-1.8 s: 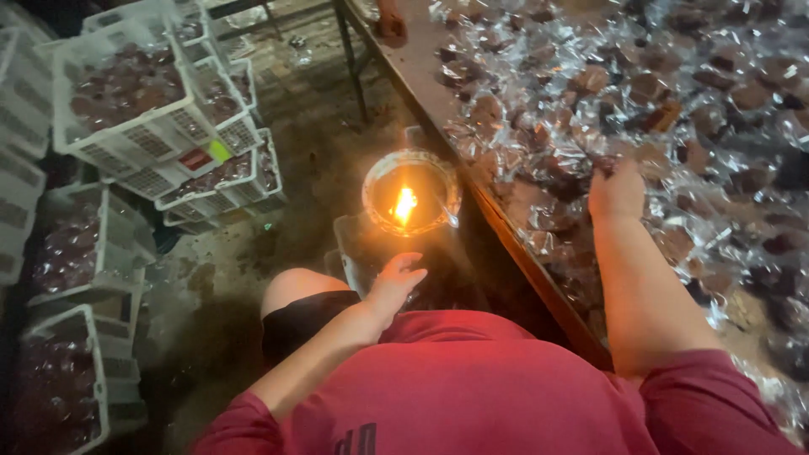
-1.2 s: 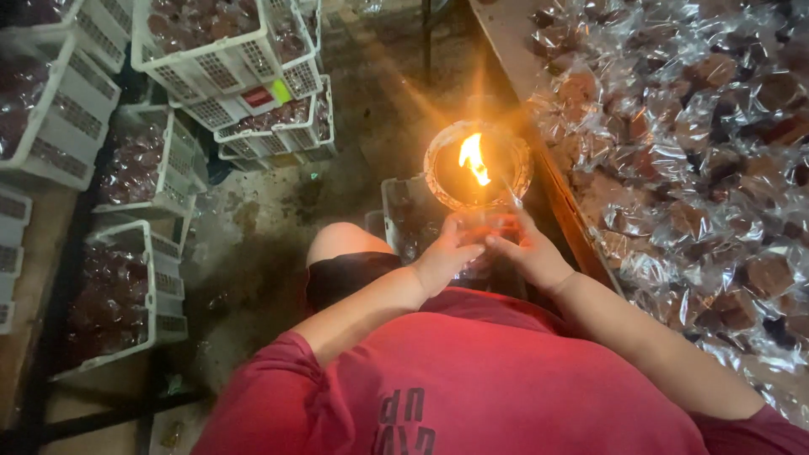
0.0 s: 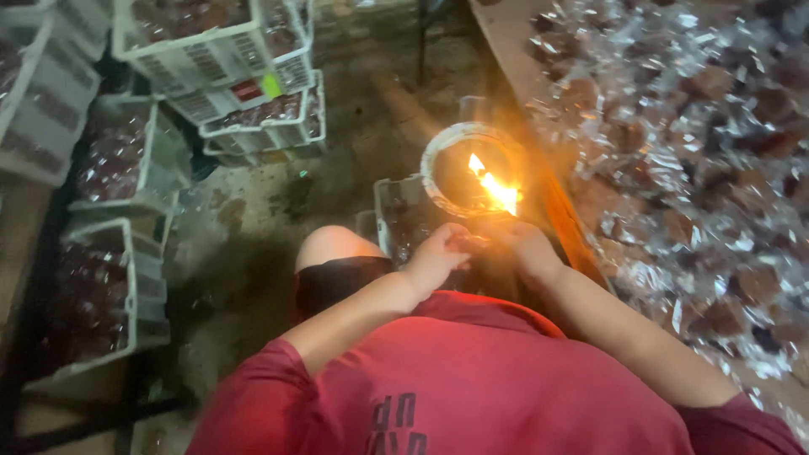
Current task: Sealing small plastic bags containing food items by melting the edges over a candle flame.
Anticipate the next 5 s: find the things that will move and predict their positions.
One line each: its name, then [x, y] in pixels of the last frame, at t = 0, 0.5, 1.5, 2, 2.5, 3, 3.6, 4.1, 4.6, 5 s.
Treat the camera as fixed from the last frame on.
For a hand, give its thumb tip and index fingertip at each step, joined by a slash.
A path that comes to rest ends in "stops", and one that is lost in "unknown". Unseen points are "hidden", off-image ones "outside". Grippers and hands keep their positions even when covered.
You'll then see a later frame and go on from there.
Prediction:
brown food disc in clear bag: hidden [592, 203] [480, 261] [474, 247] [475, 222] [432, 254] hidden hidden hidden hidden
left hand: [470, 255]/[468, 233] [465, 257]/[457, 233] [482, 242]/[480, 238] [444, 214]/[445, 211] [470, 240]/[459, 222] [452, 264]/[429, 229] [428, 257]/[418, 268] [542, 321]/[606, 298] [477, 312]/[500, 298] [408, 290]/[419, 273]
right hand: [475, 222]/[477, 232] [605, 225]/[625, 199] [487, 246]/[489, 241] [483, 233]/[483, 234] [484, 210]/[482, 212] [542, 205]/[546, 191] [557, 213]/[566, 198] [565, 211]/[570, 196] [561, 210]/[568, 193] [661, 166]/[687, 137]

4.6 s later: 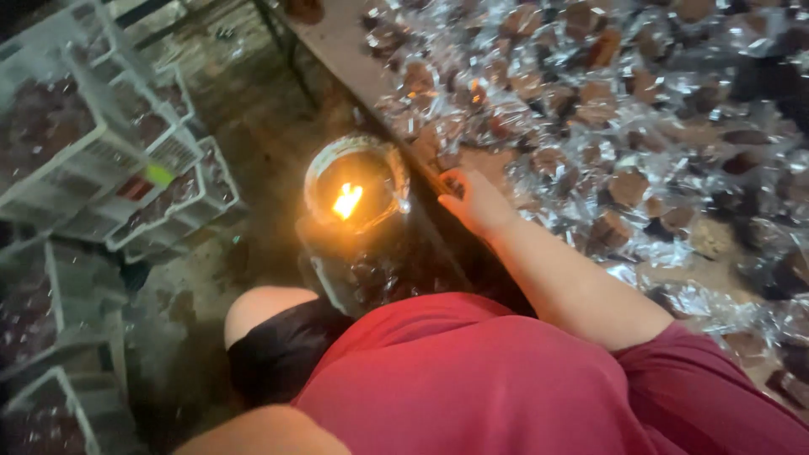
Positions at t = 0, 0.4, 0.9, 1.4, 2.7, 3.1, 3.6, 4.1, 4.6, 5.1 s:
brown food disc in clear bag: hidden hidden hidden hidden hidden hidden [518, 169] [508, 149] [392, 261] [382, 289]
bunch of bagged brown food discs: hidden [598, 110] [546, 69] [522, 126] [485, 161] [485, 161] hidden hidden hidden hidden
left hand: [360, 343]/[383, 318] [325, 333]/[331, 312] [265, 408]/[262, 392] [265, 406]/[261, 391] [279, 388]/[277, 365] [277, 389]/[276, 366] [363, 294]/[366, 277] [398, 265]/[407, 251] [383, 254]/[376, 241] [354, 255]/[357, 258]
right hand: [441, 196]/[443, 176] [492, 127]/[506, 91] [548, 31]/[590, 24] [530, 86]/[558, 83] outside [500, 171]/[511, 131] [508, 188]/[507, 140] [501, 163]/[503, 150] [391, 247]/[390, 249] [371, 280]/[383, 275]

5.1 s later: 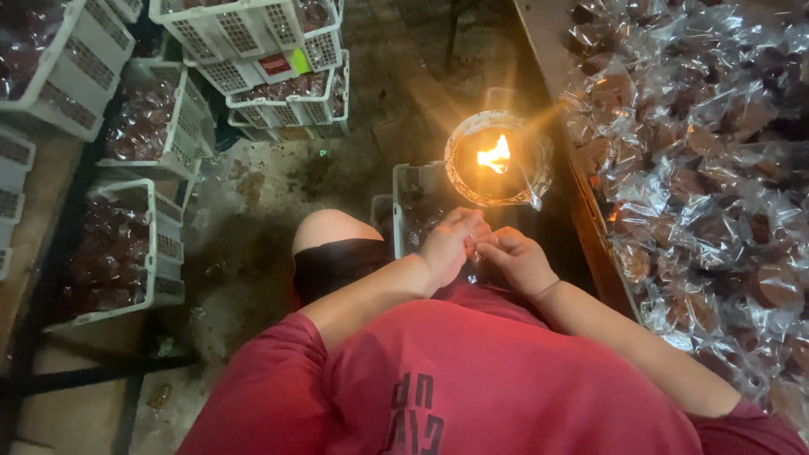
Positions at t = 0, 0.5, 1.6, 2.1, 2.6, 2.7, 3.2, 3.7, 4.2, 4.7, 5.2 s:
brown food disc in clear bag: [480, 259] [506, 207] hidden hidden hidden hidden hidden hidden hidden hidden hidden
brown food disc in clear bag: hidden hidden [575, 218] [485, 258] [516, 205] [514, 201] [494, 247] hidden hidden hidden hidden
thin metal wick tool: [531, 193] [531, 193] [531, 193] [531, 193] [531, 193] [531, 193] [531, 193] [531, 187] [553, 152] [552, 143] [539, 146]
left hand: [477, 215]/[479, 219] [473, 213]/[471, 211] [503, 237]/[504, 224] [492, 231]/[492, 232] [465, 210]/[464, 206] [469, 214]/[468, 209] [480, 254]/[493, 235] [412, 265]/[403, 271] [330, 323]/[335, 300] [340, 315]/[347, 295] [342, 314]/[349, 295]
right hand: [472, 245]/[482, 247] [512, 188]/[515, 193] [538, 222]/[551, 214] [487, 229]/[492, 225] [519, 193]/[523, 189] [519, 187]/[526, 184] [497, 232]/[508, 226] [532, 199]/[541, 207] [561, 157]/[572, 162] [574, 133]/[561, 131] [553, 143]/[546, 136]

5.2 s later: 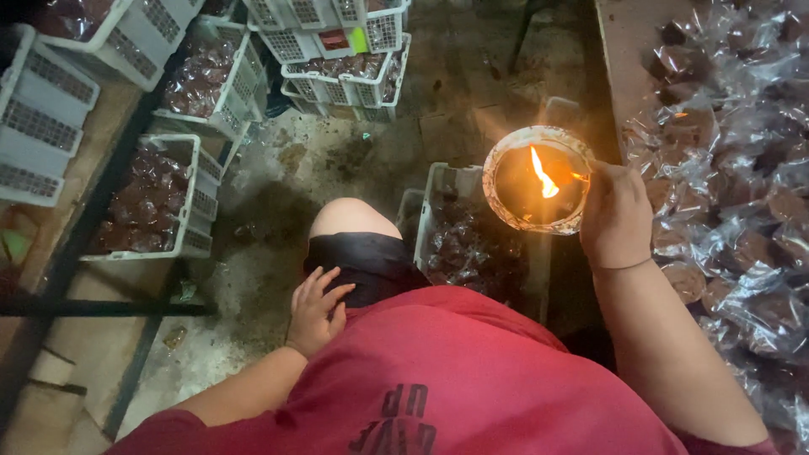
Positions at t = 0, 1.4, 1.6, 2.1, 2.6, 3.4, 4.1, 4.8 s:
thin metal wick tool: [580, 177] [578, 189] [578, 190] [589, 179] [583, 192] [599, 189] [599, 196] [569, 225]
left hand: [343, 306]/[353, 288] [340, 308]/[352, 291] [339, 307]/[352, 291] [335, 307]/[348, 289] [334, 307]/[346, 289] [332, 305]/[345, 287] [329, 305]/[343, 287] [359, 283]/[358, 250]
right hand: [597, 177]/[591, 167] [613, 185]/[606, 170] [612, 187]/[607, 173] [604, 185]/[599, 169] [595, 186]/[589, 173] [613, 182]/[602, 177] [610, 187]/[600, 184] outside

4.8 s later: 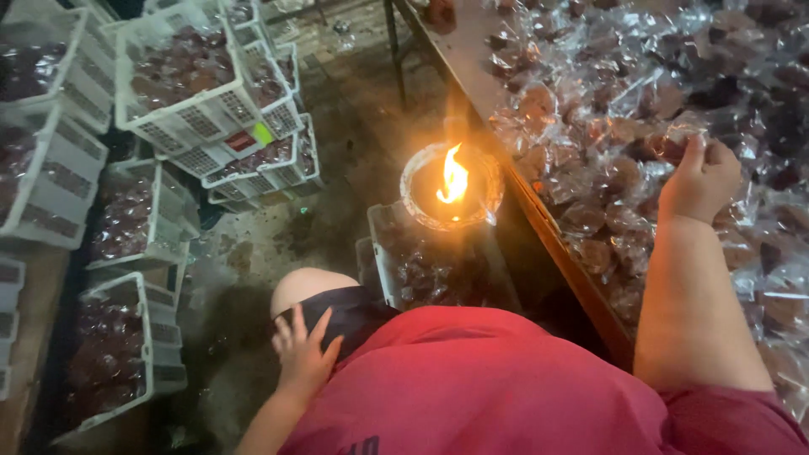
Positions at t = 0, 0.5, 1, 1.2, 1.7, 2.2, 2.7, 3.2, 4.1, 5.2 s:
brown food disc in clear bag: [670, 145] [468, 266] [465, 272] [455, 277] [449, 280] [443, 283] [456, 228] [448, 265] hidden hidden
brown food disc in clear bag: hidden hidden hidden hidden hidden hidden hidden hidden [466, 279] [461, 239]
left hand: [339, 339]/[328, 310] [482, 287]/[471, 259] [475, 293]/[469, 273] [466, 291]/[462, 268] [458, 270]/[455, 260] [412, 244]/[412, 245] [431, 257]/[423, 243] [443, 284]/[439, 249] [463, 266]/[461, 258] [445, 266]/[428, 245]
right hand: [701, 140]/[682, 166] [513, 221]/[507, 227] [461, 286]/[464, 267] [467, 261]/[477, 251] [451, 271]/[454, 259] [440, 279]/[451, 283] [458, 222]/[457, 218] [484, 236]/[486, 231] [466, 259]/[470, 259] [455, 223]/[456, 223]

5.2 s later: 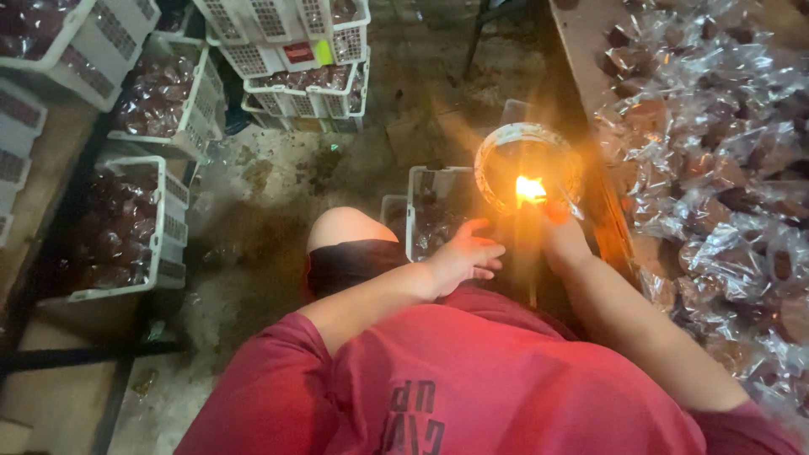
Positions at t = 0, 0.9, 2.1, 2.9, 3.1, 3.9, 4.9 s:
brown food disc in clear bag: hidden [704, 216] [507, 270] [502, 269] [514, 239] [495, 254] hidden
left hand: [503, 249]/[484, 222] [501, 265]/[502, 241] [522, 285]/[516, 262] [493, 237]/[494, 229] [478, 220]/[476, 215] [494, 263]/[499, 245] [371, 207]/[368, 210]
right hand: [527, 209]/[525, 209] [679, 213]/[678, 217] [512, 267]/[505, 261] [506, 259]/[509, 264] [527, 234]/[528, 240] [514, 246]/[522, 253] [633, 223]/[642, 225]

